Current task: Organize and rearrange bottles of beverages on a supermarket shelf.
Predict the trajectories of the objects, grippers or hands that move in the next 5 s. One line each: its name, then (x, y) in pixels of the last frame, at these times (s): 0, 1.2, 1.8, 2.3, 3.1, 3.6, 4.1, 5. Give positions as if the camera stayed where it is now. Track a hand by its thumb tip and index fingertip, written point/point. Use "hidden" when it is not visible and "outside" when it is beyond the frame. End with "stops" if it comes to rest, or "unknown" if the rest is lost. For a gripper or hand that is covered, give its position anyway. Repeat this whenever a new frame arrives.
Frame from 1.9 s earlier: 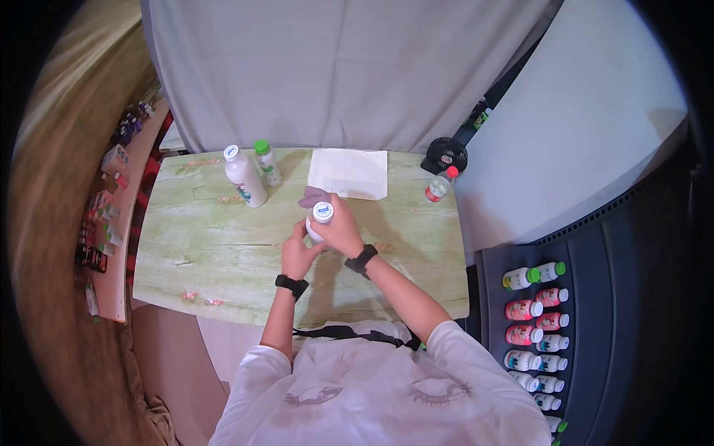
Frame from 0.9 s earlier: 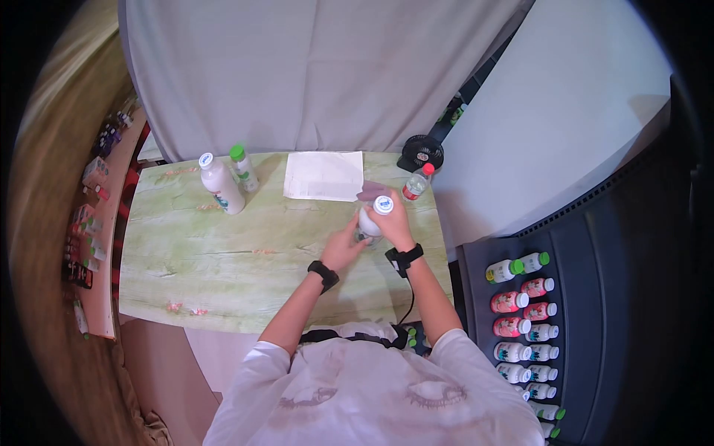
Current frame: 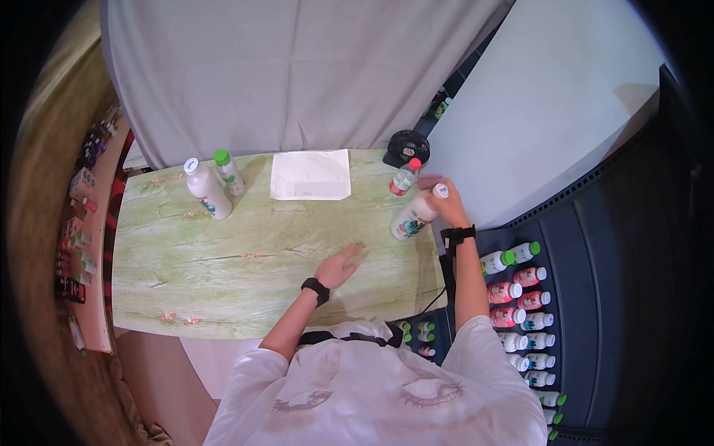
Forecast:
left hand: (358, 264)/(361, 248) (354, 271)/(352, 261) (352, 275)/(350, 262) (349, 275)/(349, 267) stops
right hand: (426, 195)/(429, 182) (421, 188)/(428, 183) (425, 190)/(431, 186) (425, 190)/(431, 186) (426, 188)/(433, 184) (430, 183)/(438, 179) (431, 184)/(442, 179) (430, 183)/(440, 203)

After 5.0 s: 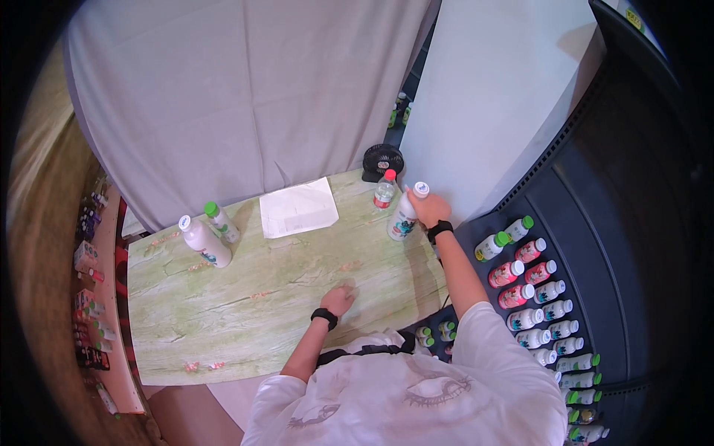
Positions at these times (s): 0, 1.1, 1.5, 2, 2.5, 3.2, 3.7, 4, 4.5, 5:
large white drink bottle: (588, 435) (588, 435) (588, 435) (588, 435) (588, 435) (588, 435) (588, 435) (587, 435) (586, 438) outside
left hand: (355, 295)/(353, 291) (352, 302)/(350, 293) (364, 324)/(356, 310) (391, 345)/(383, 331) (487, 395)/(490, 381) outside/(499, 445) outside/(501, 445) outside outside outside
right hand: (406, 189)/(421, 205) (351, 276)/(350, 266) (396, 317)/(395, 301) (416, 326)/(415, 323) (535, 403)/(534, 403) outside (595, 442)/(604, 442) (599, 428)/(602, 428) (600, 429)/(600, 432) (590, 441)/(589, 443)

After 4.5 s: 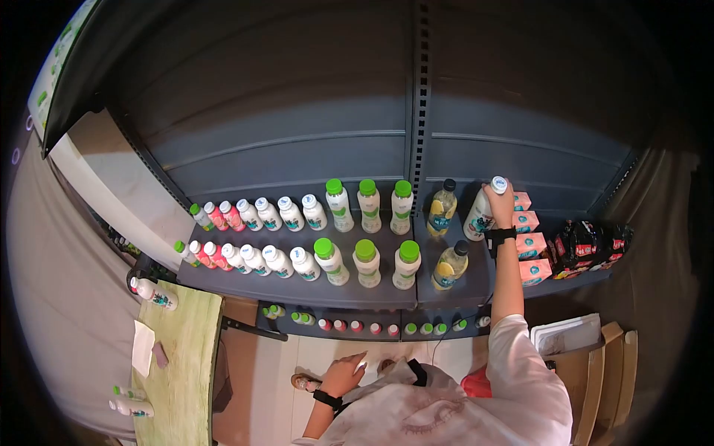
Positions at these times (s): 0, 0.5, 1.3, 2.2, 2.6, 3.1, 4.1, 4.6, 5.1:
large white drink bottle: (483, 211) (484, 233) (486, 307) (269, 333) (199, 330) (175, 326) (171, 311) (163, 297) (159, 293)
left hand: (364, 368)/(365, 352) (377, 376)/(380, 361) (447, 358)/(451, 325) (282, 348)/(260, 327) (209, 339)/(193, 325) (183, 334)/(170, 326) (183, 322)/(167, 312) (173, 306)/(161, 303) (168, 298)/(161, 303)
right hand: (486, 184)/(495, 183) (484, 210)/(492, 209) (489, 303)/(496, 289) (252, 340)/(247, 329) (185, 337)/(178, 328) (164, 330)/(161, 323) (158, 313)/(157, 305) (152, 298)/(151, 289) (149, 295)/(151, 283)

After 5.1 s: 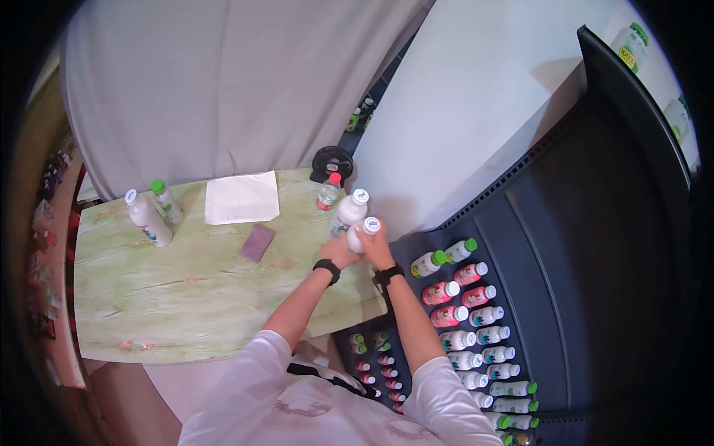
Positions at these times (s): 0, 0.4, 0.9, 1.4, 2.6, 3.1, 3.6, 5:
yellow drink bottle with black cap: outside outside outside outside outside outside (434, 429) (355, 329)
left hand: (364, 258)/(344, 238) (361, 257)/(344, 236) (367, 322)/(358, 310) (421, 375)/(423, 366) outside outside (431, 440)/(440, 426) (350, 339)/(352, 314)
right hand: (356, 230)/(368, 220) (355, 241)/(372, 224) (403, 379)/(399, 367) (483, 411)/(486, 401) outside outside (449, 425)/(452, 423) (351, 325)/(362, 317)

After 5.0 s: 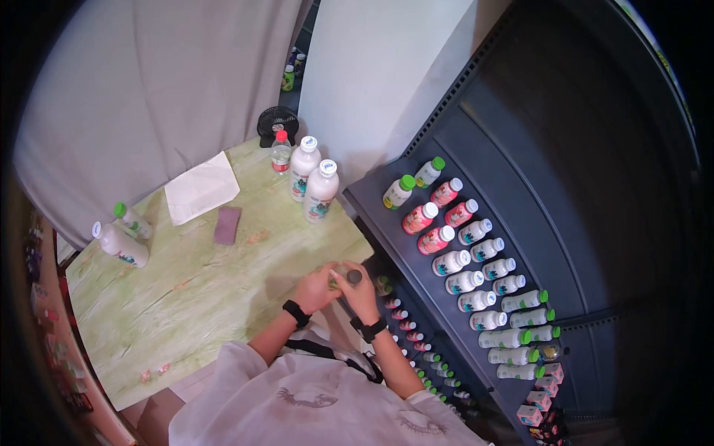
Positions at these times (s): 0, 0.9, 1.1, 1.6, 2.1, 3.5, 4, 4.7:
yellow drink bottle with black cap: (345, 279) (340, 256) (346, 263) (350, 265) (350, 246) (336, 204) (333, 211) (333, 211)
left hand: (341, 290)/(335, 263) (339, 268)/(327, 252) (344, 276)/(331, 259) (340, 277)/(334, 256) (341, 259)/(336, 238) (329, 220)/(320, 208) (327, 247)/(315, 238) (431, 352)/(431, 346)
right hand: (336, 275)/(345, 263) (332, 249)/(341, 235) (334, 259)/(343, 248) (336, 274)/(349, 251) (341, 256)/(352, 232) (328, 216)/(339, 192) (330, 244)/(354, 216) (455, 360)/(457, 354)

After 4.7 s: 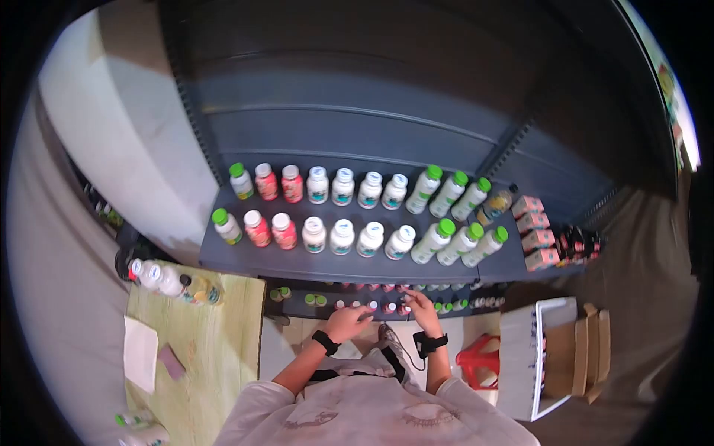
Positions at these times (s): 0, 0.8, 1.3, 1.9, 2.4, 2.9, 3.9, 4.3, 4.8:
yellow drink bottle with black cap: (496, 205) (496, 205) (500, 203) (504, 217) (506, 268) (456, 290) (246, 308) (241, 297) (223, 292)
left hand: (371, 319)/(368, 312) (481, 293)/(483, 282) (519, 256)/(518, 232) (511, 254)/(509, 226) (501, 284)/(500, 254) (452, 305)/(448, 277) (243, 327)/(228, 318) (238, 309)/(224, 305) (230, 308)/(219, 308)
right hand: (407, 300)/(405, 291) (510, 255)/(508, 251) (505, 205)/(513, 196) (502, 220)/(516, 205) (500, 272)/(517, 258) (452, 296)/(463, 278) (240, 330)/(234, 304) (232, 311)/(229, 287) (218, 307)/(212, 277)

